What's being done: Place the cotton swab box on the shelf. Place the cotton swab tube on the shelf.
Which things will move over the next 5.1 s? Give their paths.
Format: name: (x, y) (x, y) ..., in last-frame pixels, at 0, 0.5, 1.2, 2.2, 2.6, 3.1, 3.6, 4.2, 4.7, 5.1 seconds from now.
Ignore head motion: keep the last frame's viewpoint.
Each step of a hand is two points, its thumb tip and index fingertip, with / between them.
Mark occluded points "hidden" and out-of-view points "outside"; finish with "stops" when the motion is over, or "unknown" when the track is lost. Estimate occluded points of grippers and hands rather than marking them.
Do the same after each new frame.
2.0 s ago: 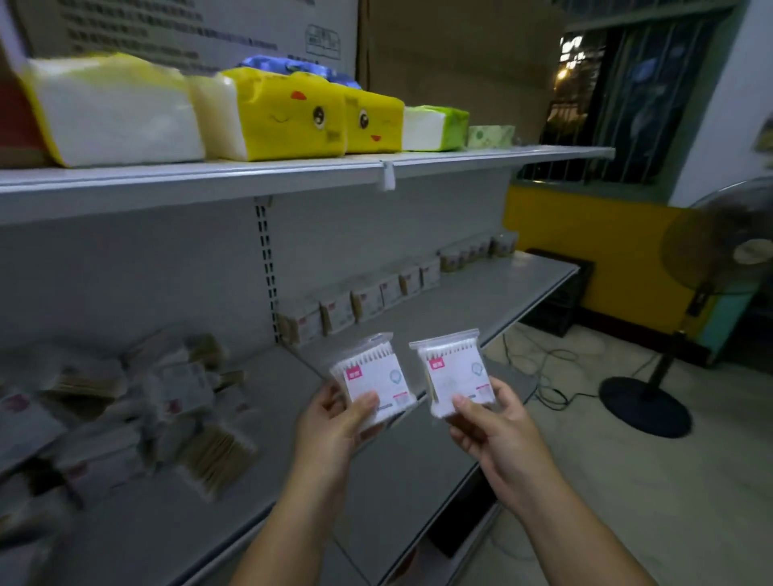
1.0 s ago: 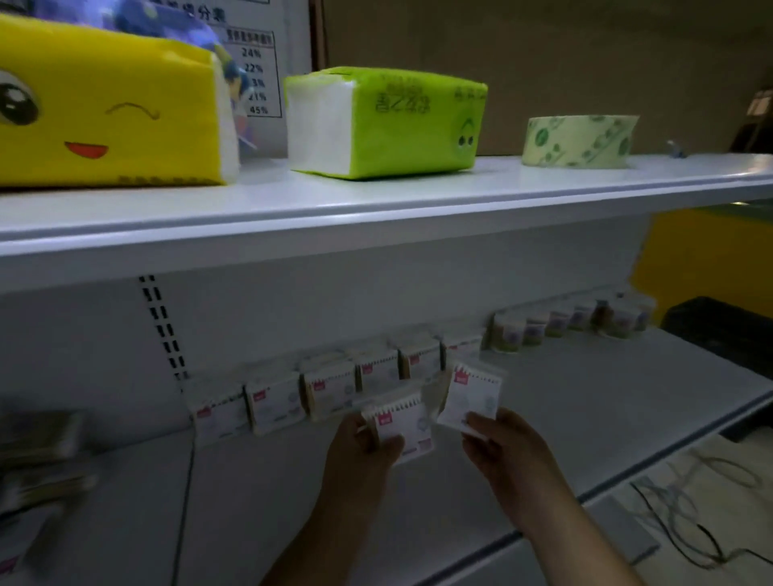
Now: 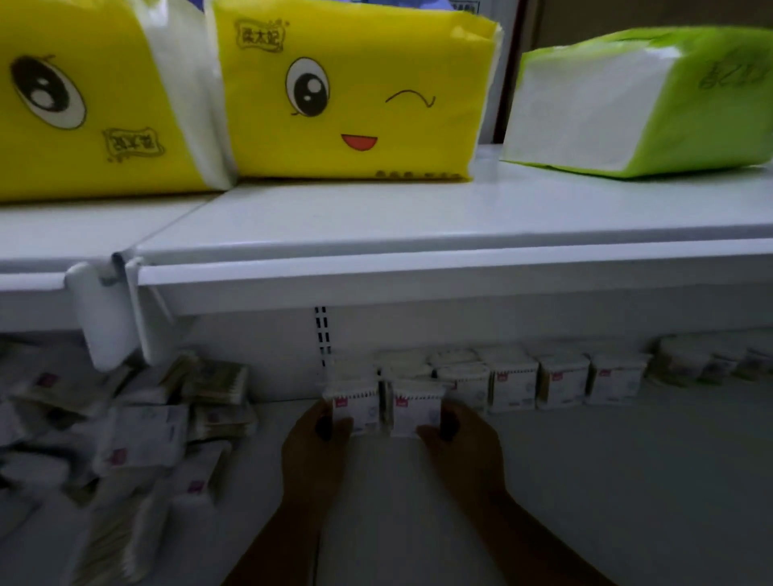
left hand: (348, 418)/(341, 398) (348, 410)/(342, 394) outside outside outside outside outside outside unknown
right hand: (419, 420)/(433, 400) (417, 415)/(438, 392) outside outside outside outside outside outside unknown

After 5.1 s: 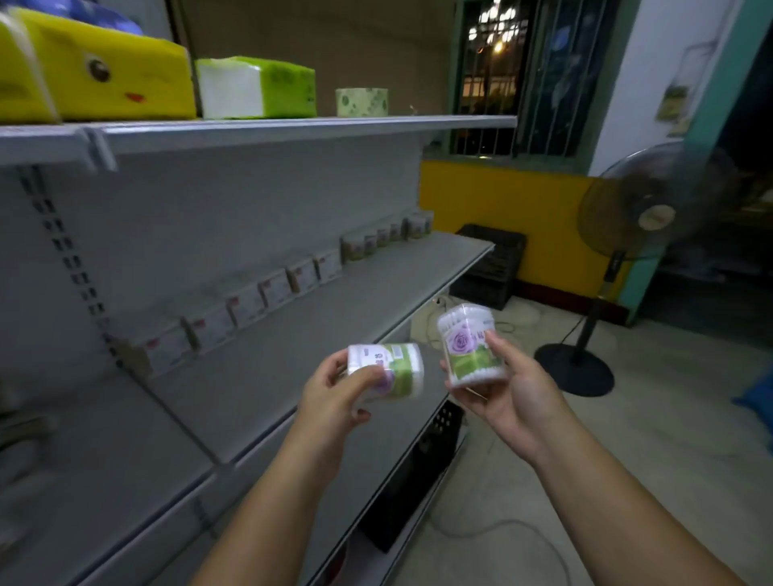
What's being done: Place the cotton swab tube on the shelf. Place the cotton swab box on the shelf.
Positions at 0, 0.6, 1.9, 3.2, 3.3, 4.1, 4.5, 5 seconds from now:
heart-shaped cotton swab tube with green and purple label: (386, 370) (436, 275) (398, 232) hidden hidden hidden hidden hidden
heart-shaped cotton swab tube with green and purple label: (471, 347) (483, 277) (406, 243) hidden hidden hidden hidden hidden
left hand: (382, 376)/(375, 352) (439, 271)/(420, 261) (404, 244)/(394, 232) (321, 307)/(260, 290) (297, 345)/(219, 336) outside unknown
right hand: (479, 333)/(457, 332) (492, 262)/(484, 259) (411, 238)/(420, 243) (338, 284)/(301, 268) (321, 296)/(279, 284) outside unknown

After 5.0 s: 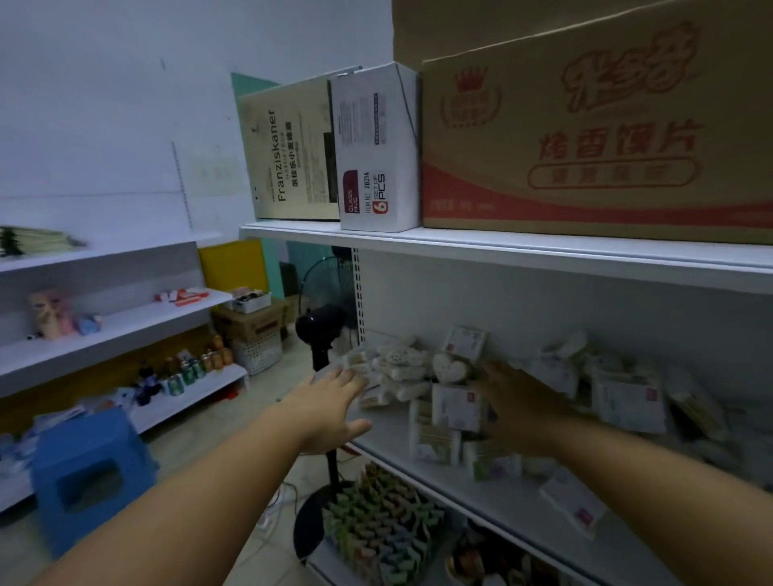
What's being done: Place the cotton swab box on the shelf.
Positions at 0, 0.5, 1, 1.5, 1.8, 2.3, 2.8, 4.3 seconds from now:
white cotton swab box with pink logo: hidden hidden (365, 352) (361, 349) (364, 343) (374, 307) (552, 384) outside
white cotton swab box with pink logo: hidden hidden (395, 339) (382, 343) (390, 319) (424, 301) (627, 425) outside
left hand: (372, 417)/(370, 367) (341, 375)/(342, 343) (359, 342)/(349, 334) (369, 353)/(362, 355) (369, 353)/(364, 336) (378, 312)/(367, 302) (547, 367)/(552, 359) outside
right hand: (470, 415)/(458, 370) (422, 339)/(422, 319) (414, 325)/(419, 318) (393, 342)/(399, 347) (400, 324)/(406, 328) (420, 317)/(429, 308) (618, 431)/(641, 422) outside

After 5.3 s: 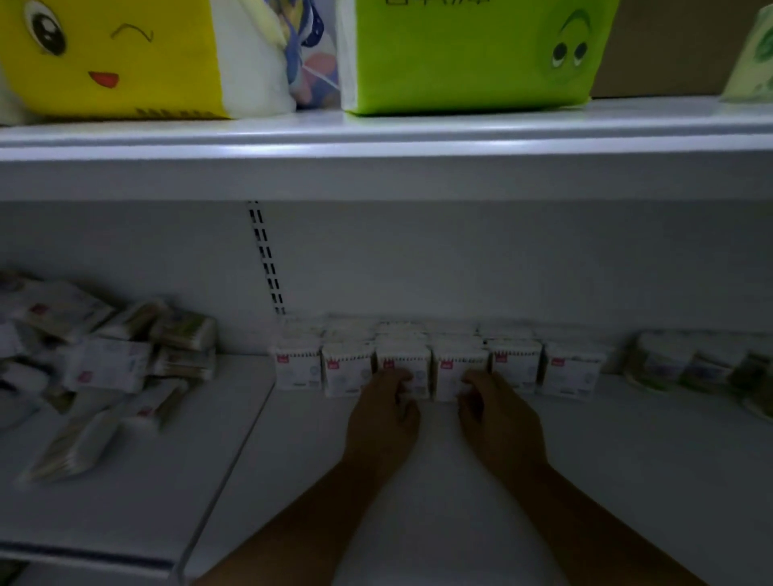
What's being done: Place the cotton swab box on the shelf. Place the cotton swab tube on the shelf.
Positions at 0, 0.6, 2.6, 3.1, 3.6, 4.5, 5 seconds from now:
left hand: (410, 399)/(412, 372) (178, 401)/(193, 375) unknown
right hand: (461, 401)/(462, 381) (388, 495)/(387, 488) outside outside outside outside outside

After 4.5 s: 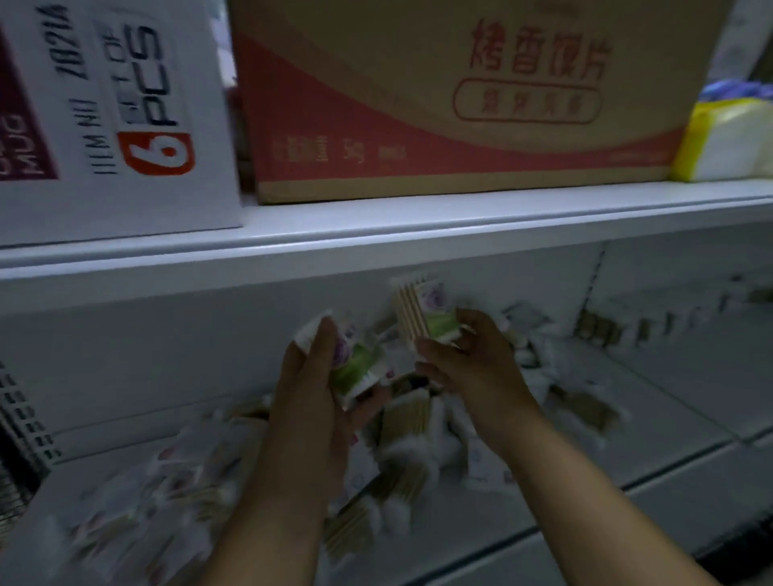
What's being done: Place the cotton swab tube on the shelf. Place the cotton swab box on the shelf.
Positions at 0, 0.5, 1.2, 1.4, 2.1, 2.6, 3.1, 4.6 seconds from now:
heart-shaped cotton swab tube with green and purple label: (344, 356) (663, 378) outside outside outside outside (767, 297) hidden
heart-shaped cotton swab tube with green and purple label: (425, 312) (705, 361) outside outside outside outside outside hidden
left hand: (335, 329)/(347, 316) (710, 393)/(661, 349) outside outside outside outside/(766, 285) outside/(751, 293) (482, 434)/(427, 392)
right hand: (416, 342)/(436, 316) (687, 397)/(708, 353) outside outside outside outside outside (516, 366)/(484, 335)

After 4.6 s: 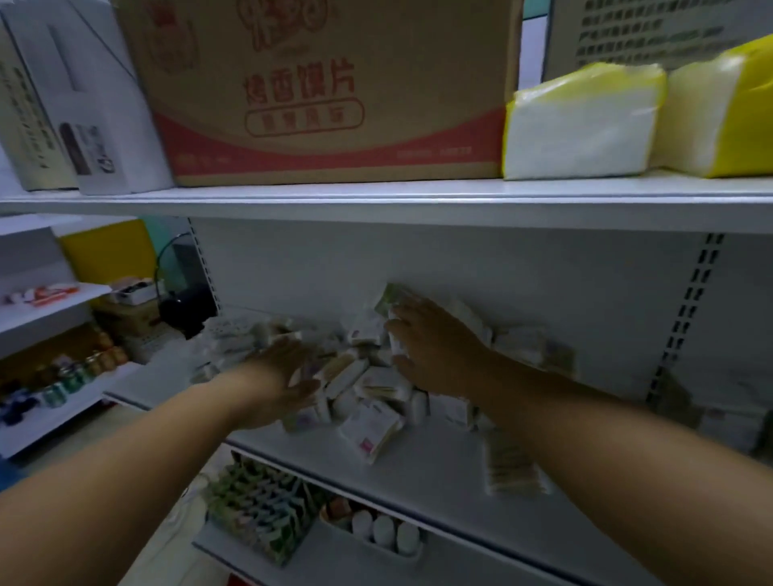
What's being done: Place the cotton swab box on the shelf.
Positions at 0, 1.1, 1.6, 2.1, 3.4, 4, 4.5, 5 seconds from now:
white cotton swab box with pink logo: hidden (278, 323) (278, 323) (278, 319) (454, 513) outside outside outside
white cotton swab box with pink logo: hidden (284, 337) (304, 305) (302, 298) outside outside outside outside
left hand: (320, 378)/(316, 338) (220, 304)/(232, 297) (278, 314)/(290, 306) (288, 318)/(293, 318) (453, 548)/(472, 499) outside outside outside
right hand: (390, 350)/(384, 316) (274, 340)/(293, 330) (308, 293)/(309, 304) (304, 291)/(308, 294) outside outside outside outside

